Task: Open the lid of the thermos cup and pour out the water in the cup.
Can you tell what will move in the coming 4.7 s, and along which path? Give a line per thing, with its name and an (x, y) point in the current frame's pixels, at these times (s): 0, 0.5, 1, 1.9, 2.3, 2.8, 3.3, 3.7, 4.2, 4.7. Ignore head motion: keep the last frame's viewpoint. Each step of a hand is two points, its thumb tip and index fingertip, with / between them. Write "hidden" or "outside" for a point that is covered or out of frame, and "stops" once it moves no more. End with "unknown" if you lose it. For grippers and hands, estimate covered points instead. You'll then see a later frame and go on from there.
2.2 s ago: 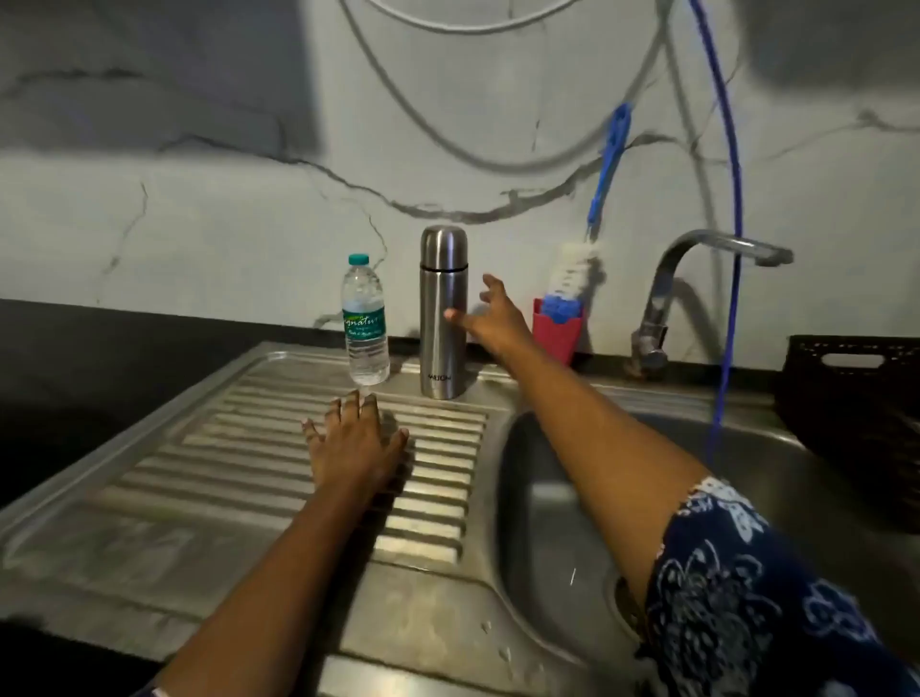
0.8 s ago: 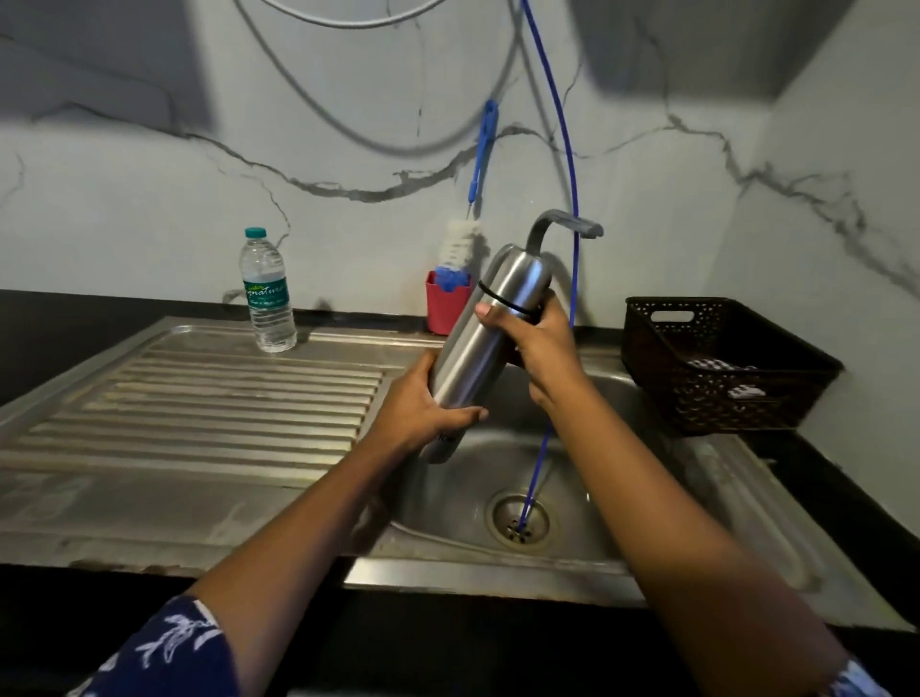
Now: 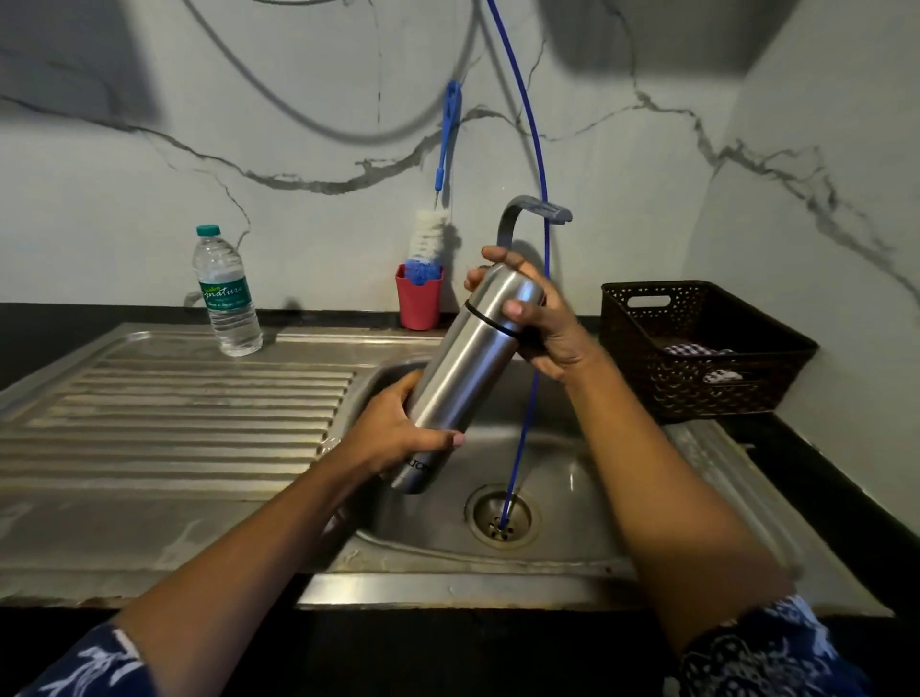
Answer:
stainless steel thermos body: (450, 394) (445, 384) (444, 385) (444, 385) (372, 347) (171, 327) (142, 332) (266, 341) (418, 360) (425, 365)
steel thermos cup lid: (506, 297) (509, 320) (512, 324) (514, 326) (502, 257) (317, 358) (275, 390) (278, 390) stops
black thermos stopper: hidden hidden hidden hidden (414, 251) (151, 193) (109, 196) (286, 214) (477, 262) (480, 266)
left hand: (466, 444)/(442, 374) (457, 438)/(428, 369) (452, 440)/(431, 368) (450, 439)/(427, 367) (399, 395)/(354, 342) (213, 357)/(161, 323) (188, 358)/(131, 328) (302, 387)/(252, 326) (437, 414)/(404, 352) (443, 418)/(407, 353)
right hand: (490, 306)/(477, 264) (493, 327)/(485, 301) (496, 324)/(498, 307) (479, 310)/(503, 312) (485, 270)/(494, 226) (314, 375)/(322, 332) (275, 414)/(277, 361) (350, 212)/(356, 236) (448, 240)/(463, 260) (434, 241)/(492, 284)

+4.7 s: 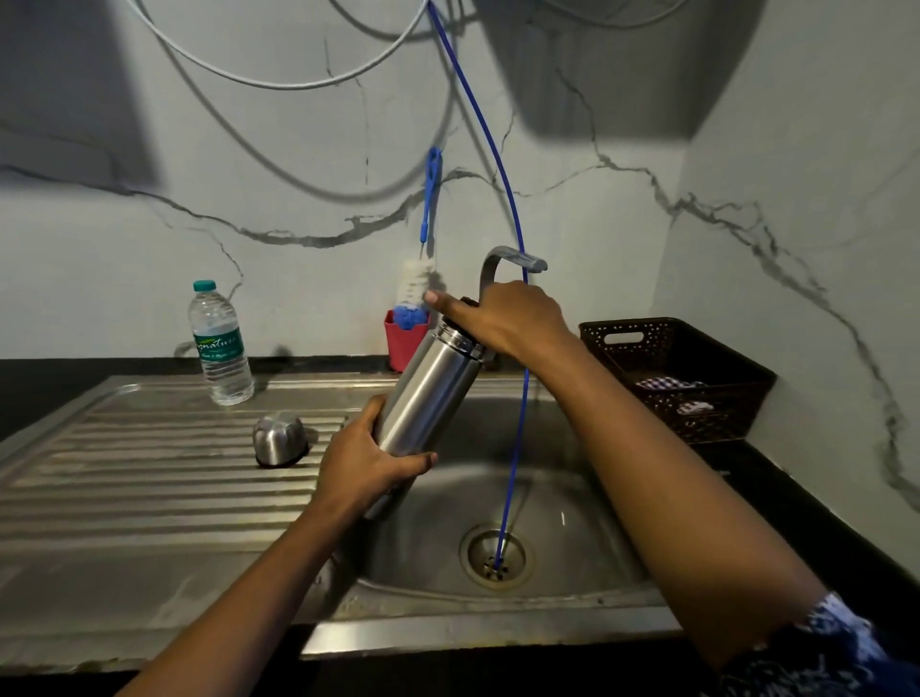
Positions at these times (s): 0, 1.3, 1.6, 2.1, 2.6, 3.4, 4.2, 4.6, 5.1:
stainless steel thermos body: (418, 408) (409, 415) (408, 416) (384, 401) (189, 381) (102, 400) (368, 364) (473, 416) (493, 484)
black thermos stopper: (467, 316) (465, 327) (474, 335) (459, 272) (326, 376) (253, 473) stops
left hand: (437, 459)/(401, 398) (424, 467)/(393, 402) (424, 467)/(389, 402) (404, 452)/(362, 393) (234, 421)/(179, 379) (154, 430)/(97, 399) (404, 409)/(366, 355) (394, 436)/(387, 406) (362, 472)/(349, 439)
right hand: (425, 295)/(478, 331) (448, 317)/(441, 294) (435, 321)/(459, 327) (463, 297)/(441, 250) (324, 395)/(320, 354) (248, 497)/(239, 443) (342, 303)/(365, 282) (440, 366)/(467, 345) (442, 466)/(461, 423)

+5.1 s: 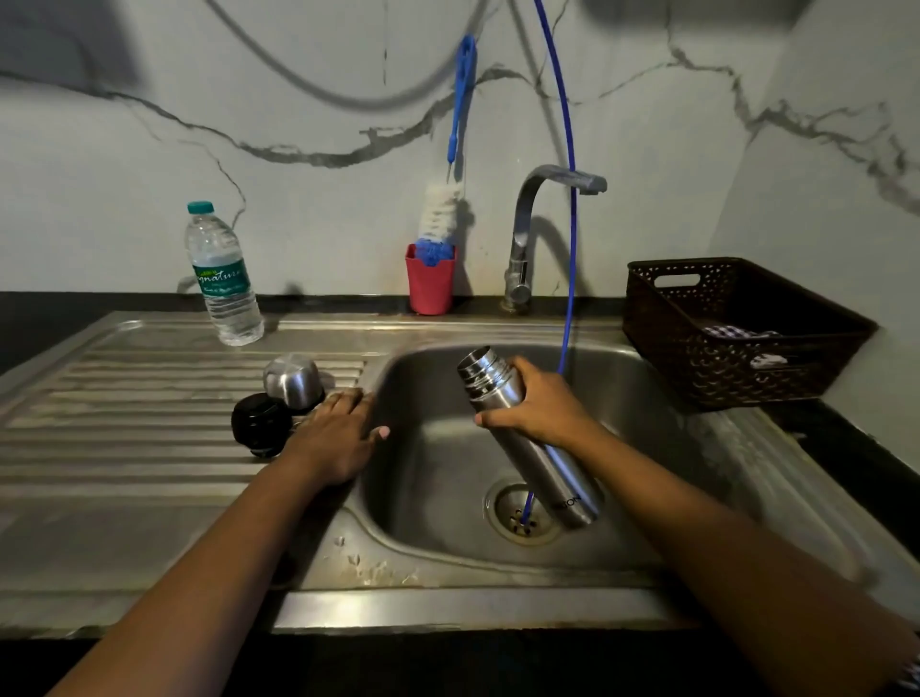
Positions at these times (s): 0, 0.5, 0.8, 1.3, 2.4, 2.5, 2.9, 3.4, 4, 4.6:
stainless steel thermos body: (532, 440) (543, 453) (551, 458) (559, 451) (565, 437) (565, 434) (568, 423) (566, 401) (549, 290) (525, 312)
right hand: (475, 418)/(496, 372) (483, 477)/(484, 422) (490, 485)/(485, 427) (497, 486)/(486, 428) (511, 471)/(487, 409) (513, 470)/(488, 409) (519, 463)/(487, 402) (520, 443)/(483, 397) (516, 359)/(476, 330) (489, 383)/(451, 346)

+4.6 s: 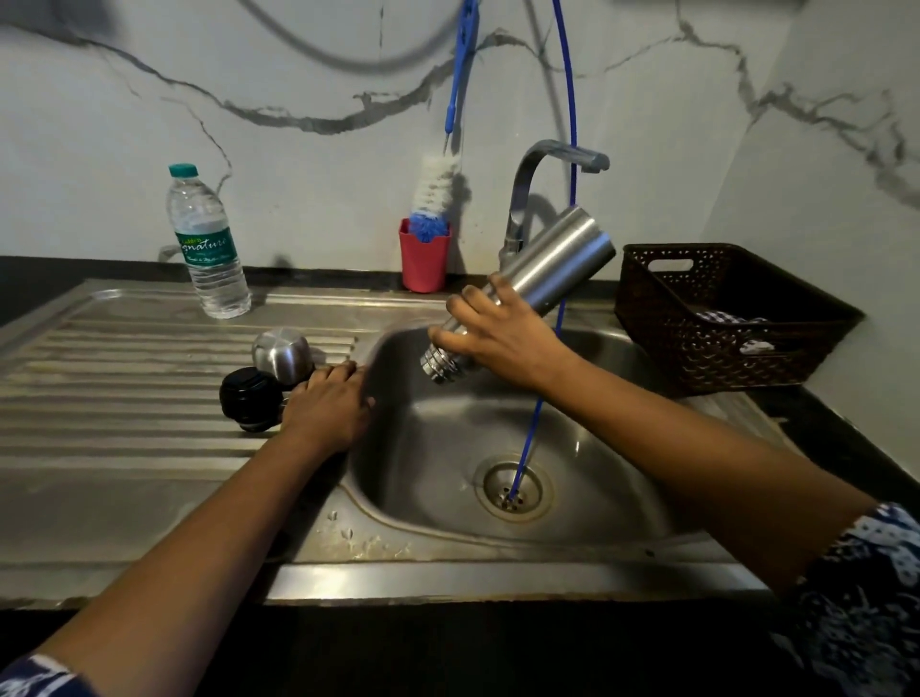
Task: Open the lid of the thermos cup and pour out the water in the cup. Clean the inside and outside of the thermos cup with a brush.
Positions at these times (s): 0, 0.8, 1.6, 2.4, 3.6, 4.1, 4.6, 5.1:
stainless steel thermos body: (520, 292) (445, 311) (378, 281) (378, 285) (394, 289) (400, 304) (425, 309) (421, 292)
blue and white bottle brush: (447, 144) hidden (447, 139) (444, 143) outside outside outside (509, 184)
left hand: (373, 393)/(366, 356) (472, 371)/(428, 301) (409, 303)/(385, 290) (409, 306)/(385, 292) (427, 323)/(377, 273) (427, 351)/(369, 278) (446, 370)/(393, 286) (438, 353)/(390, 260)
right hand: (482, 362)/(445, 325) (440, 236)/(473, 219) (471, 133)/(446, 115) (462, 123)/(448, 139) outside outside outside (504, 187)/(481, 180)

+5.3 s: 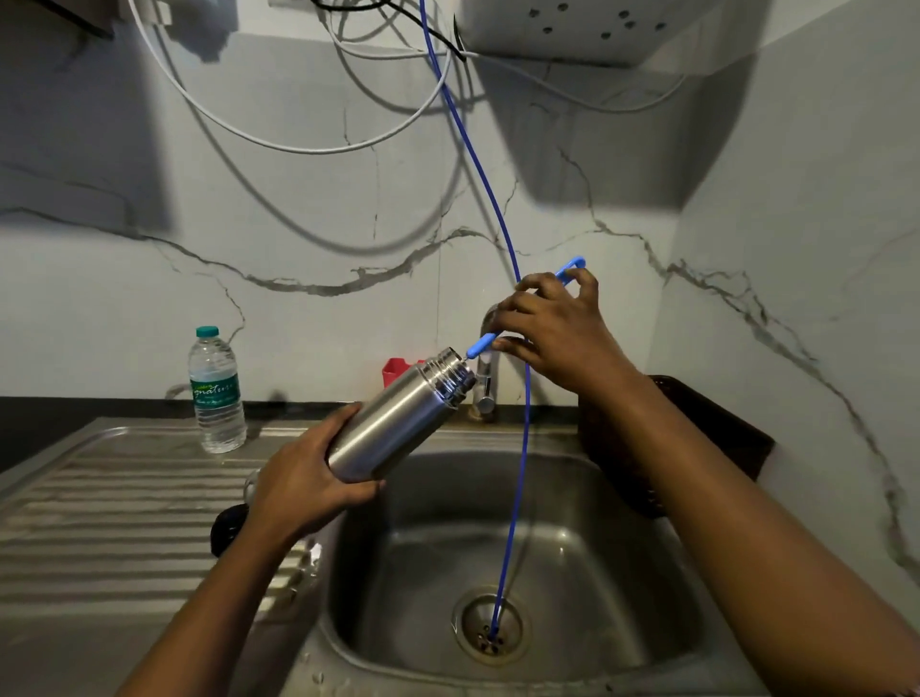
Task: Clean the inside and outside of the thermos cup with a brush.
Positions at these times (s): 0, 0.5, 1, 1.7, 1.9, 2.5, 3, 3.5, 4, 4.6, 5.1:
stainless steel thermos body: (381, 430) (359, 438) (357, 436) (366, 446) (385, 455) (364, 443) (363, 442) (366, 444) (378, 448) stops
blue and white bottle brush: (454, 364) (462, 398) (535, 367) (553, 387) (469, 428) (515, 372) (537, 366) (480, 392) (455, 400) (488, 358) (543, 317)
left hand: (383, 489)/(363, 402) (347, 484)/(337, 410) (344, 482)/(336, 406) (351, 496)/(350, 418) (364, 502)/(365, 423) (359, 492)/(348, 413) (359, 494)/(347, 416) (360, 493)/(349, 417) (379, 497)/(360, 421) (381, 494)/(360, 416) (382, 498)/(365, 423)
right hand: (500, 342)/(494, 325) (514, 395)/(511, 384) (576, 355)/(570, 347) (599, 374)/(592, 373) (507, 411)/(506, 404) (554, 349)/(548, 346) (578, 347)/(573, 346) (521, 371)/(519, 366) (488, 377)/(489, 369) (522, 326)/(519, 320) (584, 284)/(584, 278)

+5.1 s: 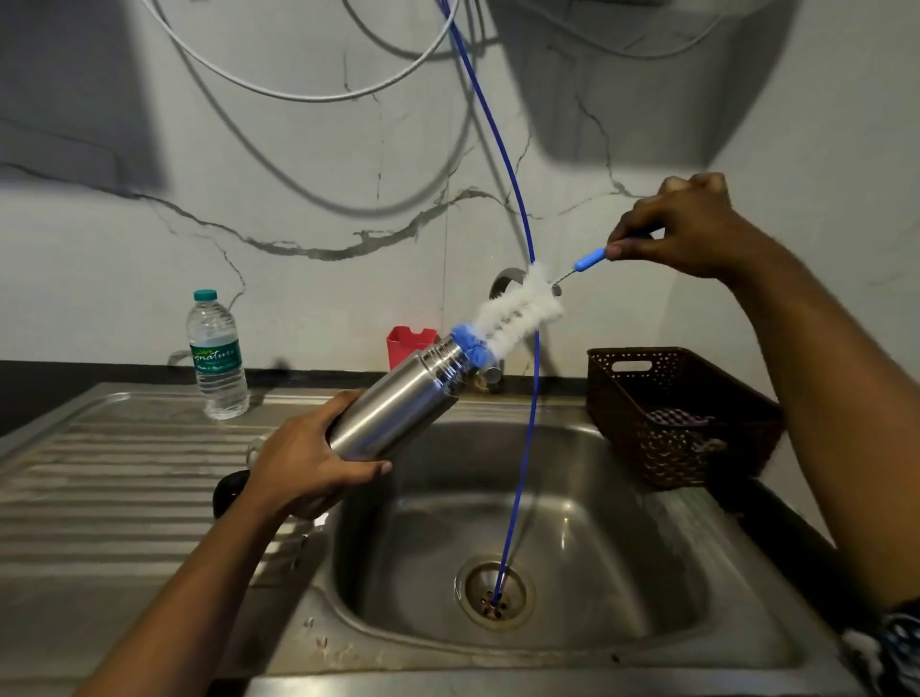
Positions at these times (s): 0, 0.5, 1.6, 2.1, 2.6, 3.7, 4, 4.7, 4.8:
stainless steel thermos body: (378, 414) (383, 413) (368, 414) (378, 414) (359, 422) (351, 409) (357, 414) (346, 410) (346, 409)
blue and white bottle brush: (558, 280) (497, 333) (501, 330) (558, 296) (448, 372) (439, 381) (449, 399) (438, 397) (433, 385)
left hand: (386, 466)/(369, 390) (388, 466)/(370, 386) (380, 466)/(361, 384) (384, 469)/(367, 389) (356, 481)/(362, 394) (341, 456)/(338, 378) (341, 460)/(345, 381) (328, 454)/(332, 373) (331, 457)/(332, 378)
right hand: (603, 244)/(603, 238) (540, 300)/(551, 290) (530, 311)/(545, 302) (595, 267)/(608, 257) (513, 336)/(510, 329) (526, 365)/(519, 363) (524, 387)/(528, 400) (509, 384)/(514, 401) (512, 369)/(515, 360)

